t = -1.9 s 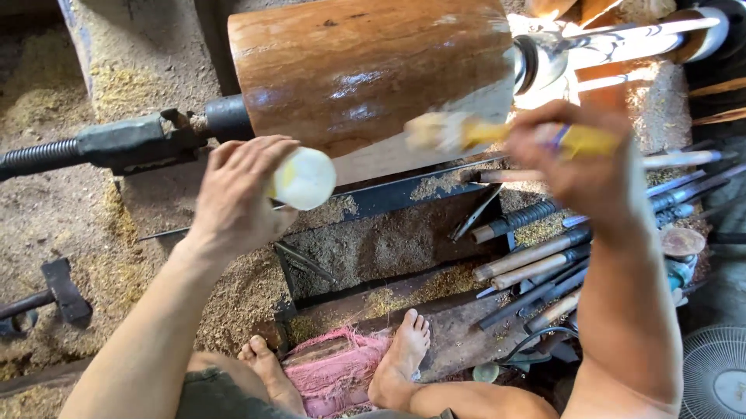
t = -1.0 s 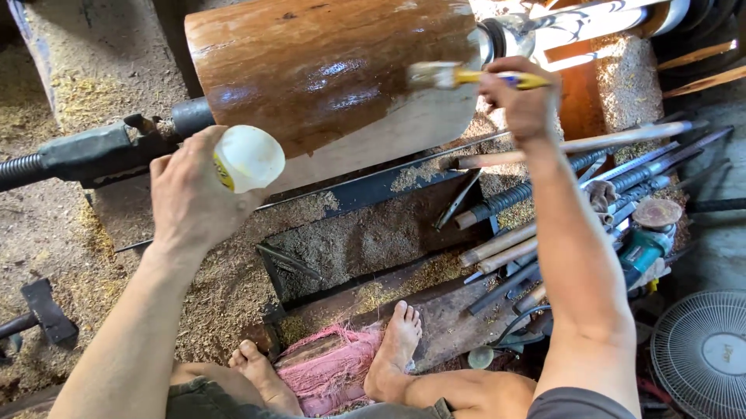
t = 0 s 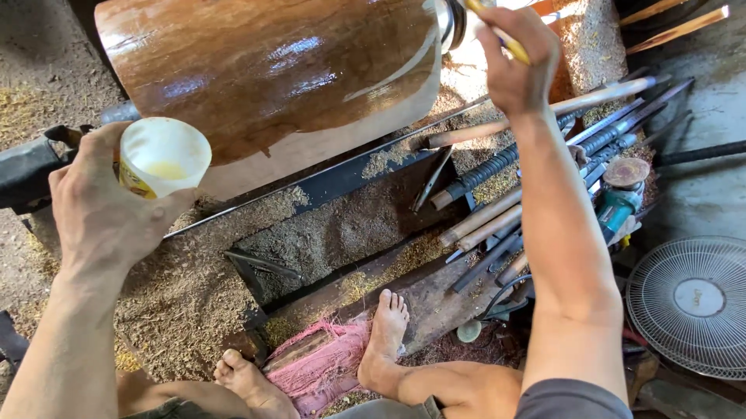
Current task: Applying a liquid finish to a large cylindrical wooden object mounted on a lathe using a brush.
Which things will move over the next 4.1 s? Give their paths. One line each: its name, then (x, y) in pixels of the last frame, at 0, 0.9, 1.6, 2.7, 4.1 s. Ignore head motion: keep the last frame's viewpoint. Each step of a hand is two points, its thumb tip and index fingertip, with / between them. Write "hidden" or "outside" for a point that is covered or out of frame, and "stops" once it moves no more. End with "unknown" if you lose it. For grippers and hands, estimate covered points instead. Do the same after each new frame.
white plastic cup with yellow label: (162, 158) (157, 168) (165, 171) (129, 174) (107, 177)
yellow-handled paintbrush: (490, 23) hidden (464, 77) (286, 69) outside
left hand: (189, 195)/(125, 126) (190, 208)/(118, 133) (196, 204)/(130, 133) (165, 214)/(76, 139) (150, 210)/(61, 141)

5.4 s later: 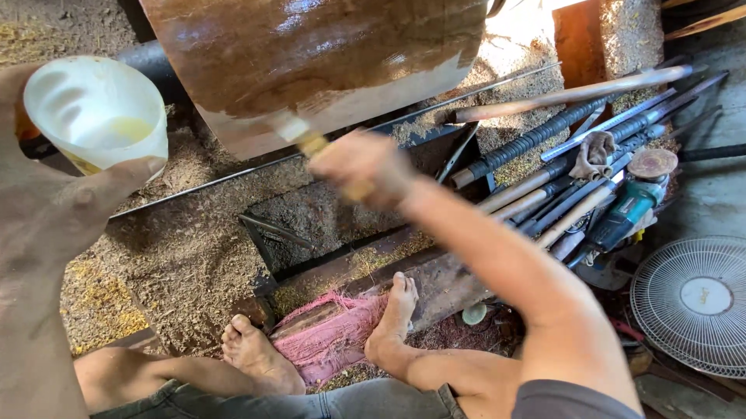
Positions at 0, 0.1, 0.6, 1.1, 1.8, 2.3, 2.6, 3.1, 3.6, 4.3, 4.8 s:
white plastic cup with yellow label: (100, 120) (89, 125) (94, 124) (73, 133) (113, 139) (248, 185) (202, 151) (137, 132) (134, 133) stops
yellow-handled paintbrush: (317, 149) (398, 104) (279, 207) (251, 131) (295, 191) (278, 204) (287, 133) (306, 156) (258, 111) (299, 193) (280, 194)
left hand: (153, 165)/(73, 99) (146, 168)/(65, 105) (143, 168)/(35, 99) (133, 172)/outside (144, 178)/(46, 99) (246, 217)/(239, 142) (209, 193)/(158, 121) (174, 171)/(75, 109) (174, 171)/(77, 105) stops
right hand: (329, 178)/(322, 178) (398, 129)/(399, 134) (314, 216)/(297, 214) (277, 170)/(272, 169) (319, 210)/(301, 203) (272, 216)/(258, 205) (298, 143)/(287, 136) (314, 163)/(306, 160) (282, 148)/(271, 147) (314, 199)/(300, 197) (295, 203)/(284, 201)

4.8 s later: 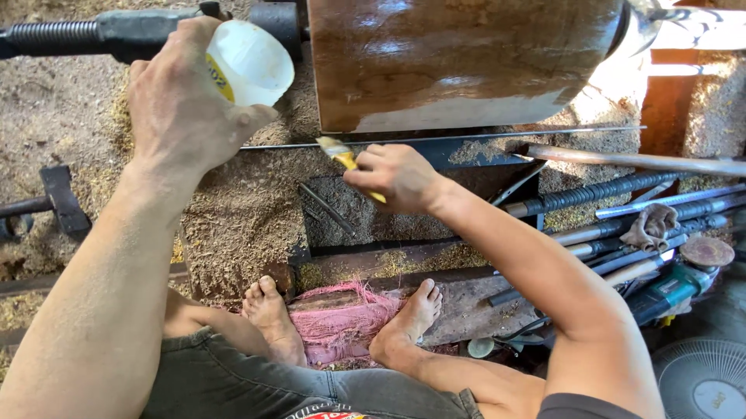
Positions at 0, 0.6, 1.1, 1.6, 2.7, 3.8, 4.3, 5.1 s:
white plastic cup with yellow label: (248, 66) (256, 59) (228, 54) (208, 45) (316, 114) (190, 59) (274, 52) (371, 63)
yellow-handled paintbrush: (352, 166) (362, 124) (370, 97) (559, 127) (531, 84) outside outside (506, 102)
large wooden cylinder: (460, 44) (460, 44) (460, 44) (460, 44) (490, 36) outside outside (440, 24)
left hand: (271, 114)/(216, 23) (270, 109)/(225, 25) (248, 99)/(193, 17) (243, 90)/(200, 21) (320, 153)/(303, 71) (220, 109)/(152, 9) (264, 91)/outside (348, 93)/(371, 1)
right hand: (363, 179)/(354, 174) (377, 144)/(368, 138) (384, 122)/(370, 121) (557, 129)/(557, 125) (492, 111)/(505, 106) (441, 16)/outside (442, 26)/(459, 6) (521, 103)/(520, 88)

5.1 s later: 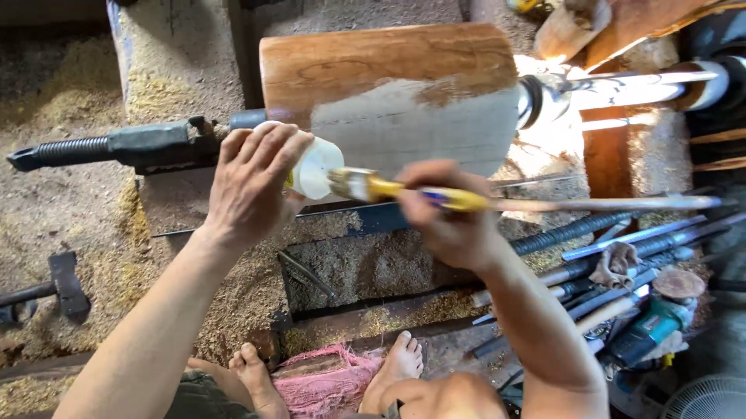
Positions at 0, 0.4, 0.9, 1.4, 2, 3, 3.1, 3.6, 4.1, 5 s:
white plastic cup with yellow label: (315, 168) (299, 139) (174, 118) (191, 114) (193, 124) (211, 140) (213, 138) (218, 140) (201, 148) (203, 148)
yellow-handled paintbrush: (402, 192) (361, 140) (481, 114) (354, 136) (291, 206) hidden hidden (429, 120) (569, 108) (562, 124)
left hand: (303, 188)/(305, 132) (301, 174)/(286, 112) (208, 152)/(143, 93) (217, 143)/(157, 82) (211, 156)/(164, 99) (232, 174)/(202, 133) (232, 173)/(201, 131) (232, 174)/(199, 124) (220, 178)/(182, 128) (216, 182)/(182, 135)
right hand: (412, 192)/(410, 182) (363, 136)/(357, 133) (471, 120)/(467, 113) (369, 149)/(371, 139) (318, 223)/(306, 215) (607, 101)/(597, 107) (588, 102)/(581, 104) (428, 134)/(415, 130) (561, 109)/(560, 105) (556, 124)/(552, 120)

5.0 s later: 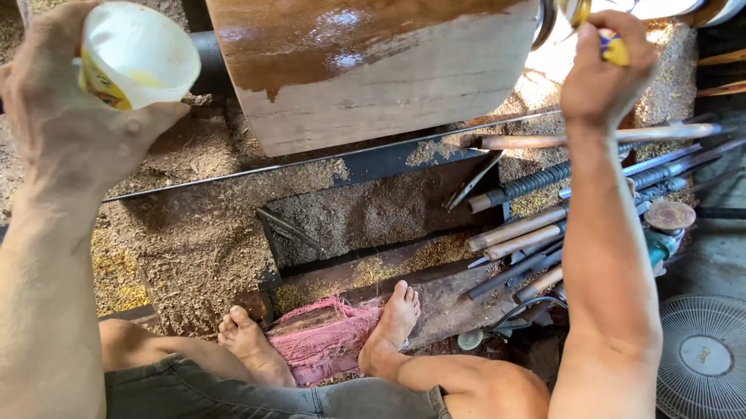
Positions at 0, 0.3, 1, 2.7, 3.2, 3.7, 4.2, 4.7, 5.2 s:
white plastic cup with yellow label: (138, 61) (247, 81) (363, 89) hidden hidden (154, 89) (153, 91) (149, 90) (90, 105)
yellow-handled paintbrush: (592, 26) (342, 163) (408, 92) (537, 115) (582, 44) (520, 100) (457, 115) (321, 118) (594, 40)
left hand: (165, 111)/(102, 39) (236, 114)/(219, 36) (345, 111)/(361, 50) unknown
right hand: (584, 25)/(580, 21) (371, 185)/(350, 174) (399, 90)/(393, 81) (539, 104)/(537, 112) (570, 34)/(553, 48) (509, 92)/(505, 105) (460, 132)/(456, 127) (350, 134)/(334, 128) (590, 55)/(577, 64)

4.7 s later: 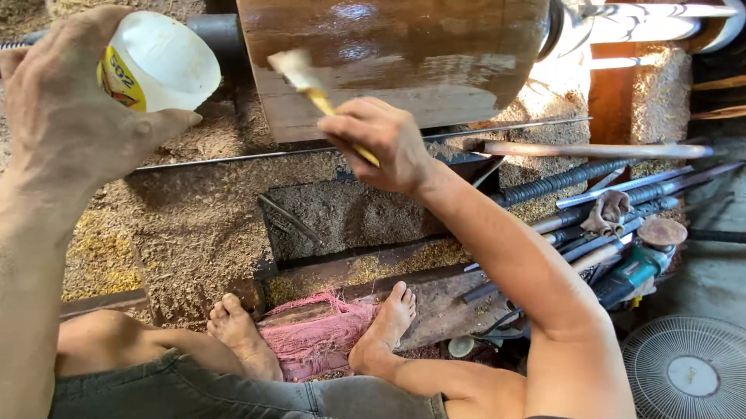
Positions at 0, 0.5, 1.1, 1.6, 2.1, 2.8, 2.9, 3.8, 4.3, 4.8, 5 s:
white plastic cup with yellow label: (157, 68) (97, 79) (45, 78) (71, 88) (168, 107) (235, 103) (212, 93) (185, 88) (192, 90) (194, 86) (179, 87)
yellow-handled paintbrush: (326, 108) (595, 51) outside (316, 64) (312, 173) (329, 103) (338, 91) (317, 166) (332, 165) (326, 135) (445, 105)
left hand: (181, 121)/(125, 29) (137, 127)/(54, 42) (89, 131)/outside (118, 143)/(16, 41) (166, 141)/(143, 49) (238, 142)/(219, 62) (221, 134)/(187, 52) (200, 134)/(149, 44) (207, 136)/(165, 47) (211, 134)/(163, 47) (196, 136)/(147, 46)
right hand: (355, 126)/(339, 119) (590, 65)/(577, 74) outside (330, 68)/(311, 69) (337, 201)/(317, 193) (338, 109)/(330, 104) (352, 98)/(346, 92) (336, 182)/(318, 175) (356, 181)/(333, 172) (334, 155)/(325, 150) (448, 124)/(446, 117)

